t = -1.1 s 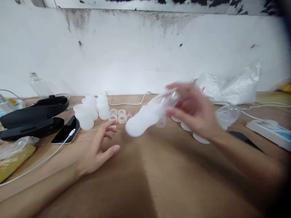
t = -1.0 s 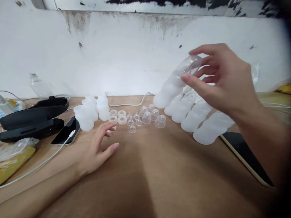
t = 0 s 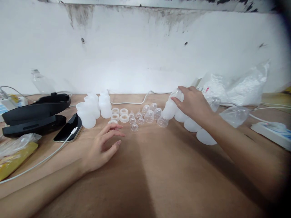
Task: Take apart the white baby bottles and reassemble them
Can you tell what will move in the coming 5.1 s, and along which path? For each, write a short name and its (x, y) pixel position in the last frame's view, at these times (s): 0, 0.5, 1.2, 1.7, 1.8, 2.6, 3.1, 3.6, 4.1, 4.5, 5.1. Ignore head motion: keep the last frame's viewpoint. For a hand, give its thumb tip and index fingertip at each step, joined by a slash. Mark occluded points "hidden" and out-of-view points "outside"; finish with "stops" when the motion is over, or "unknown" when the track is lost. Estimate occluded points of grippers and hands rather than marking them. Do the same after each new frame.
translucent screw ring: (113, 124) (113, 124) (113, 124) (113, 125) (113, 130) (127, 139) (127, 137) (130, 137) (133, 141) (133, 141) (131, 142)
clear bottle nipple: (134, 127) (134, 127) (134, 127) (135, 126) (136, 127) (132, 134) (129, 134) (130, 135) (133, 139) (133, 140) (131, 138)
left hand: (120, 140)/(125, 138) (123, 175)/(134, 142) (124, 176)/(135, 143) (115, 134)/(115, 124) (116, 135)/(114, 131) (128, 146)/(129, 130) (129, 145)/(128, 126) (131, 143)/(134, 127) (133, 135)/(131, 136) (133, 137)/(132, 137) (126, 143)/(125, 143)
right hand: (173, 97)/(177, 89) (145, 167)/(131, 144) (144, 167)/(131, 145) (135, 129)/(134, 124) (136, 129)/(134, 125) (138, 138)/(129, 130) (136, 140)/(126, 136) (132, 134)/(129, 129) (132, 135)/(131, 136) (132, 136)/(131, 136) (137, 145)/(134, 141)

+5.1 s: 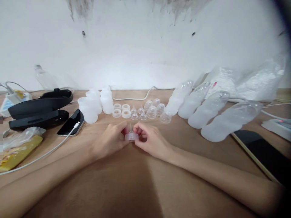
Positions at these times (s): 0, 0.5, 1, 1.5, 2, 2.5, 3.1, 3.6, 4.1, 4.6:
translucent screw ring: (132, 137) (133, 130) (133, 132) (133, 134) (131, 133) (130, 135) (131, 130) stops
left hand: (127, 138)/(126, 137) (133, 128)/(133, 128) (134, 129)/(132, 131) (135, 129)/(132, 134) (131, 135)/(129, 131) (132, 138)/(130, 131) (131, 130)/(131, 127) (133, 130)/(135, 129) (133, 133)/(136, 128) (130, 132)/(126, 113)
right hand: (138, 140)/(135, 136) (134, 127)/(134, 126) (134, 128)/(134, 129) (132, 129)/(134, 130) (131, 138)/(132, 131) (131, 140)/(131, 131) (131, 128)/(131, 125) (133, 128)/(135, 129) (130, 132)/(134, 127) (135, 133)/(133, 124)

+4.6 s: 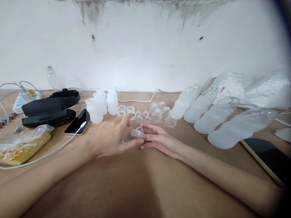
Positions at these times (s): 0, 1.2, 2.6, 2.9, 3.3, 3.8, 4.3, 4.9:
white baby bottle body: (95, 111) (126, 126) (131, 133) (130, 135) (132, 131) (134, 129) stops
translucent screw ring: (137, 134) (150, 128) (151, 134) (148, 137) (153, 134) stops
clear bottle nipple: (139, 130) (152, 128) (159, 136) (156, 138) (161, 136) (163, 134) stops
left hand: (136, 134)/(132, 115) (129, 137)/(130, 122) (130, 141)/(129, 119) (130, 141)/(133, 127) (128, 135)/(130, 116) (127, 137)/(128, 116) (124, 133)/(126, 115) (123, 133)/(127, 120)
right hand: (141, 135)/(139, 126) (153, 135)/(149, 122) (149, 143)/(144, 128) (147, 144)/(143, 130) (150, 141)/(148, 128) (151, 141)/(149, 126) stops

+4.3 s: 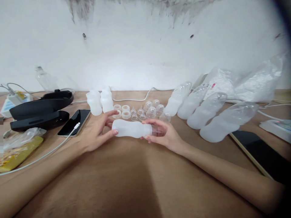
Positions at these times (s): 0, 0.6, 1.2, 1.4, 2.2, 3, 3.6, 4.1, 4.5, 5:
white baby bottle body: (129, 128) (129, 129) (128, 132) (126, 126) (119, 116) (125, 127) (126, 131) (128, 132) (127, 132) (171, 108)
translucent screw ring: (148, 130) (148, 131) (147, 134) (144, 124) (135, 111) (144, 124) (146, 127) (148, 128) (147, 129) (188, 93)
clear bottle nipple: (156, 131) (156, 131) (153, 125) (153, 123) (142, 109) (152, 123) (155, 126) (157, 126) (155, 128) (197, 87)
clear dome bottle cap: (165, 117) (165, 117) (165, 117) (163, 116) (156, 111) (154, 123) (156, 126) (157, 126) (156, 128) (198, 87)
left hand: (118, 132)/(120, 115) (118, 132)/(122, 119) (115, 137)/(124, 127) (118, 135)/(118, 118) (112, 123)/(112, 112) (117, 135)/(119, 121) (119, 141)/(120, 126) (121, 142)/(120, 129) unknown
right hand: (145, 139)/(142, 124) (145, 139)/(142, 124) (144, 134)/(138, 127) (154, 119)/(149, 115) (161, 111)/(155, 109) (151, 131)/(148, 116) (151, 134)/(147, 119) (152, 136)/(148, 120) (150, 137)/(147, 122) (182, 96)/(188, 88)

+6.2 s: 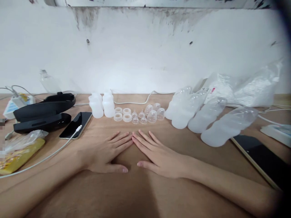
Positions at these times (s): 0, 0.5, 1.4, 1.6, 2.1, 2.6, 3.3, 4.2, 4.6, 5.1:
translucent screw ring: (127, 117) (127, 117) (126, 130) (126, 132) (131, 131) (134, 135) (134, 136) (137, 139) (138, 142) (135, 137)
clear bottle nipple: (144, 119) (144, 119) (144, 120) (143, 128) (142, 130) (136, 134) (135, 135) (137, 138) (138, 140) (136, 140)

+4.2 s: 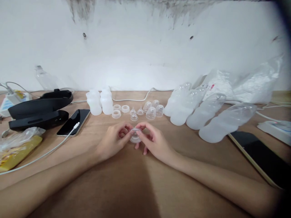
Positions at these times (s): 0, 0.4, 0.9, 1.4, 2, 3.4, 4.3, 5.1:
white baby bottle body: (107, 102) (107, 102) (107, 102) (107, 102) (107, 102) (107, 102) (107, 102) (122, 125)
translucent screw ring: (135, 136) (136, 138) (133, 134) (134, 133) (134, 131) (133, 131) (134, 136) (146, 123)
clear bottle nipple: (135, 134) (136, 136) (134, 137) (134, 136) (134, 130) (134, 129) (136, 133) (148, 123)
left hand: (136, 132)/(135, 133) (138, 133)/(135, 136) (133, 138)/(129, 135) (132, 136)/(129, 135) (137, 128)/(135, 132) (128, 132)/(131, 129) (111, 104)/(103, 88) (126, 134)/(125, 123)
right hand: (136, 133)/(135, 131) (136, 133)/(135, 133) (136, 139)/(137, 134) (136, 137)/(137, 133) (135, 127)/(136, 129) (133, 131)/(136, 123) (134, 130)/(133, 122) (152, 122)/(148, 114)

